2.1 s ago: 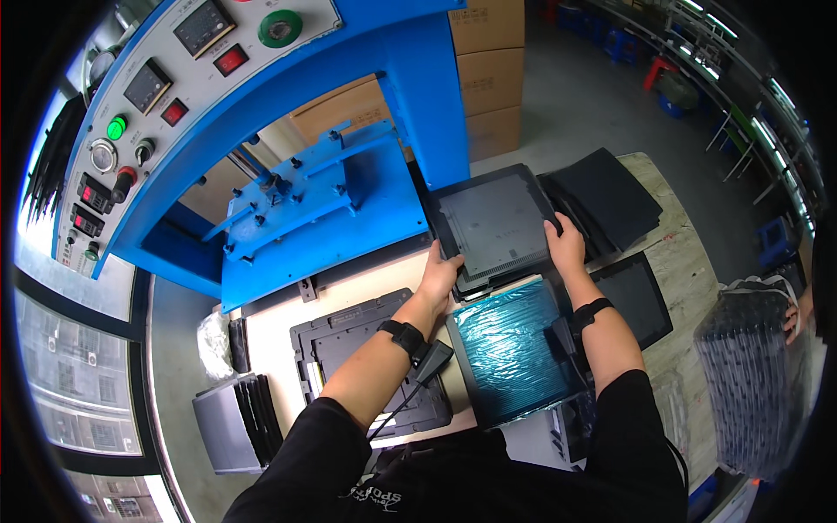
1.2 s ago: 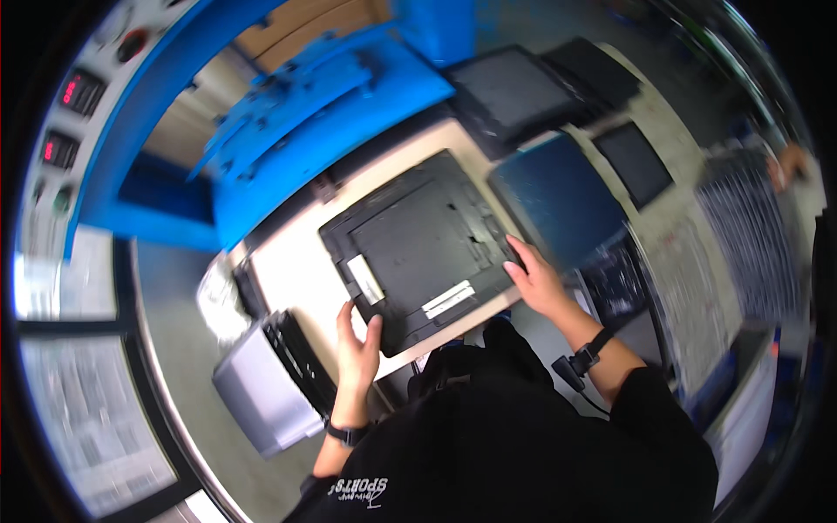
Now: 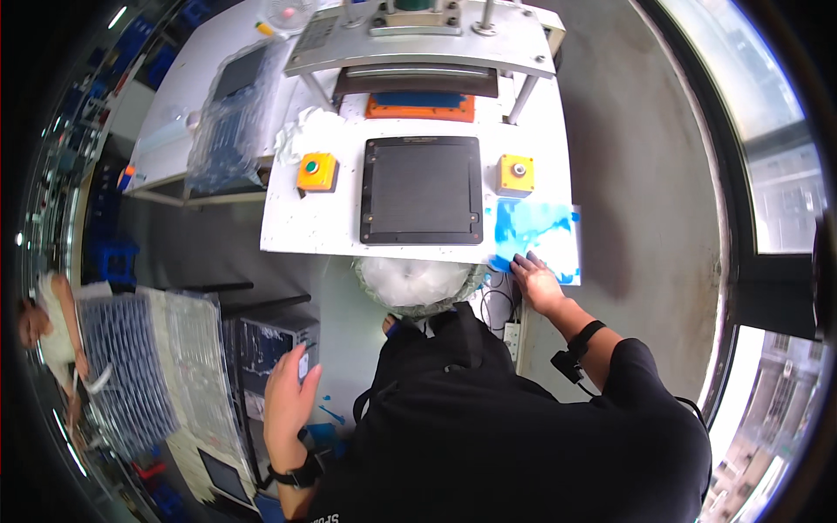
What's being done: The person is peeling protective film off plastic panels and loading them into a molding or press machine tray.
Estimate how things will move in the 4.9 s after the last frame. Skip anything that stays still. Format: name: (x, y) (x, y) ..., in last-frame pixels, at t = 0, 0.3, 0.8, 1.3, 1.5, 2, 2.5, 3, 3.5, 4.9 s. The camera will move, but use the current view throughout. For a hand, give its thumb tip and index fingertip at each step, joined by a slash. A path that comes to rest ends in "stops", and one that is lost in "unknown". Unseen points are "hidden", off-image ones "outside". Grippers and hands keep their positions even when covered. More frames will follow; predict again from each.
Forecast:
blue protective film sheet: (536, 238) (535, 236) (533, 238) (543, 232) (541, 234) (539, 232) (540, 233) (540, 232) (544, 232) (324, 244)
left hand: (317, 370)/(302, 348) (414, 289)/(417, 269) (482, 288)/(486, 276) (499, 275)/(500, 264) (498, 270)/(500, 259) (498, 268)/(507, 254) (499, 268)/(492, 264) (509, 294)/(515, 283) (496, 294)/(509, 266) (333, 220)/(335, 215)
right hand: (513, 281)/(513, 261) (518, 267)/(527, 265) (512, 270)/(524, 273) (512, 254)/(517, 259) (510, 249)/(515, 257) (513, 255)/(510, 257) (509, 278)/(510, 271) (509, 261)/(527, 265) (529, 234)/(530, 251) (357, 242)/(335, 206)

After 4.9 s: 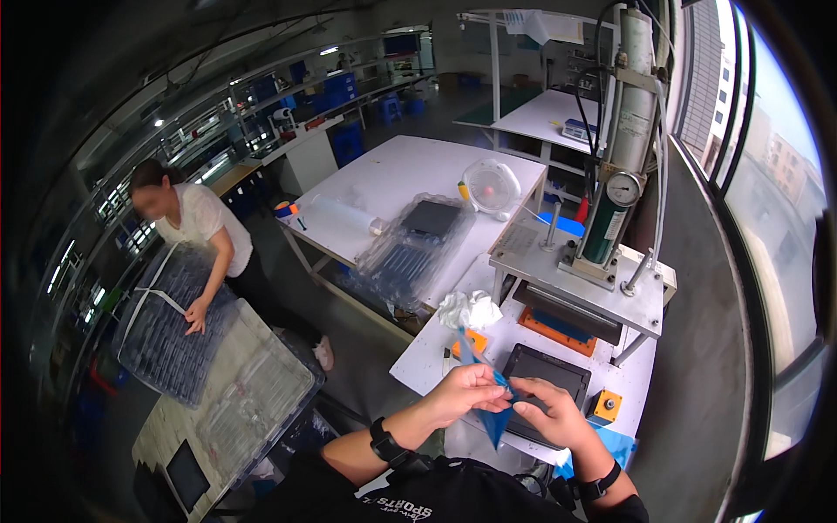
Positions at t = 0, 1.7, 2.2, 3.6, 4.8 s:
blue protective film sheet: (493, 403) (583, 379) (588, 376) (573, 371) (516, 370)
left hand: (501, 390)/(502, 387) (551, 395)/(545, 398) (554, 383)/(551, 382) (539, 382)/(547, 377) (481, 374)/(485, 371)
right hand: (516, 411)/(513, 383) (571, 386)/(560, 388) (558, 394)/(561, 391) (616, 381)/(614, 381) (546, 437)/(576, 398)

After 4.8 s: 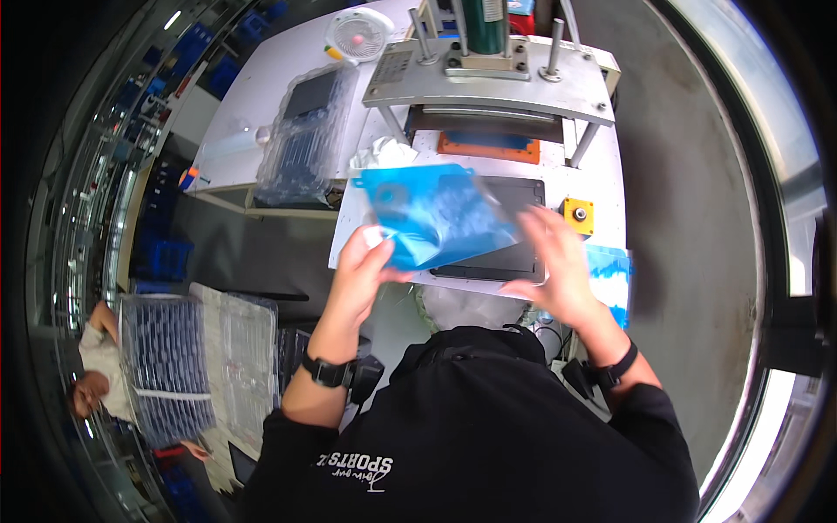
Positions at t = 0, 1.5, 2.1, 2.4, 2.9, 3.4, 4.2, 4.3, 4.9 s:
blue protective film sheet: (432, 216) (486, 217) (489, 225) (488, 224) (472, 219) stops
clear film backing sheet: (392, 233) (343, 318) (364, 288) (364, 288) (364, 288) (364, 288) (364, 288) (364, 288) hidden
left hand: (390, 238)/(397, 231) (330, 271)/(326, 258) (431, 286)/(443, 261) (434, 286)/(433, 269) (434, 290)/(435, 290) (457, 329)/(451, 327) (299, 114)/(301, 109) (306, 113)/(308, 107) (295, 141)/(298, 133)
right hand: (509, 284)/(525, 226) (539, 231)/(536, 237) (541, 257)/(554, 253) (538, 261)/(543, 261) (573, 316)/(569, 315) (570, 296)/(565, 297) (456, 278)/(461, 275) (459, 279)/(465, 276) (467, 271)/(466, 266)

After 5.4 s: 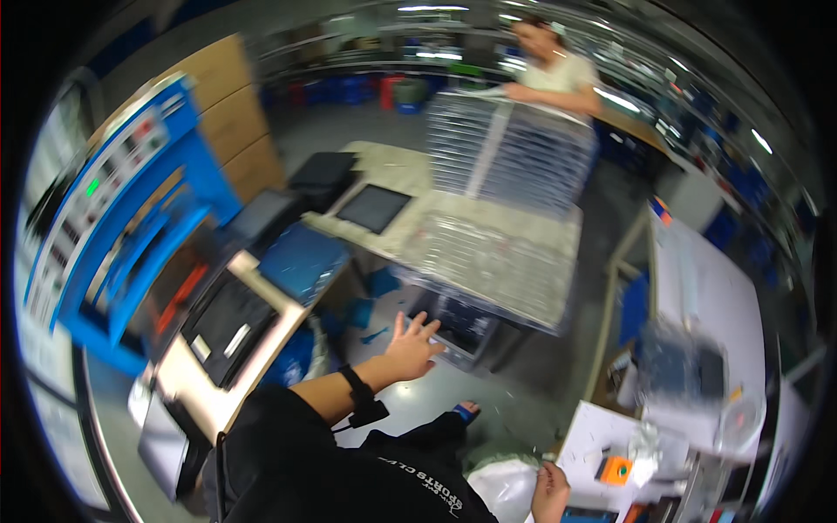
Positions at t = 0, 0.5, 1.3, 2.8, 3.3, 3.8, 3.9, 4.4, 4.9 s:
dark plastic cover panel: (163, 445) (163, 445) (120, 390) (202, 236) (166, 305) (167, 314) (166, 315) (168, 313) hidden
dark plastic cover panel with inner plate: hidden (152, 291) (152, 291) (164, 310) (130, 409) (130, 413) (132, 412) (136, 437) (123, 395)
left hand: (433, 366)/(445, 347) (197, 413)/(169, 401) (100, 410)/(94, 406) (158, 340)/(158, 347) (126, 462)/(129, 472) (125, 462)/(131, 472) (125, 461)/(131, 471) (130, 483)/(138, 494) (120, 453)/(125, 462)
right hand: (543, 472)/(545, 465) (363, 391)/(364, 381) (197, 328)/(177, 302) (238, 225)/(220, 224) (173, 293)/(170, 292) (172, 312)/(169, 304) (172, 319)/(168, 308) (178, 321)/(170, 309) (200, 298)/(198, 284)

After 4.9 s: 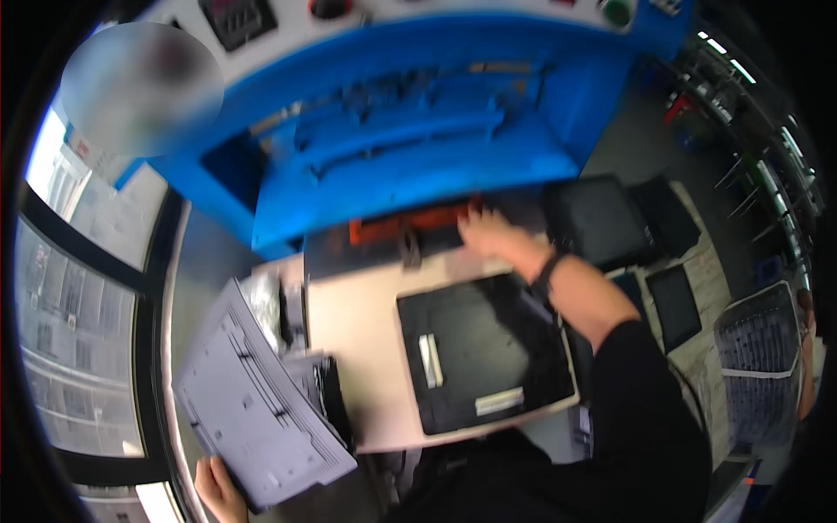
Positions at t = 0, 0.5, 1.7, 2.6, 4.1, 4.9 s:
dark plastic cover panel with inner plate: (255, 403) (328, 417) (694, 433) (685, 423) (675, 425) (651, 386)
left hand: (212, 464)/(215, 471) (258, 448)/(256, 464) (564, 462)/(589, 399) (602, 422)/(611, 411) (615, 428)/(628, 392) (650, 474)/(678, 467)
right hand: (451, 271)/(452, 240) (594, 126)/(600, 59) (721, 431)/(693, 382) (690, 410)/(688, 387) (678, 405)/(682, 382) (689, 356)/(679, 340)

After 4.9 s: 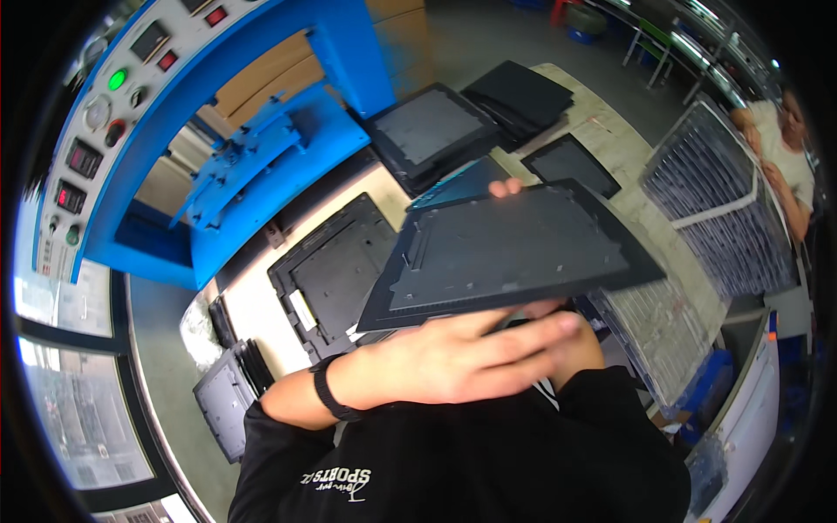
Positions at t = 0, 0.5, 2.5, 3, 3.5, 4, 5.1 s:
dark plastic cover panel with inner plate: (504, 251) (502, 216) hidden hidden hidden hidden hidden
left hand: (512, 360)/(543, 346) (447, 267)/(450, 248) (400, 309)/(406, 275) (450, 266)/(456, 242) (549, 514)/(567, 504) (640, 516)/(643, 511) (723, 498)/(723, 501)
right hand: (562, 205)/(536, 191) (570, 223)/(556, 224) (479, 299)/(464, 273) (524, 462)/(534, 457) outside outside outside

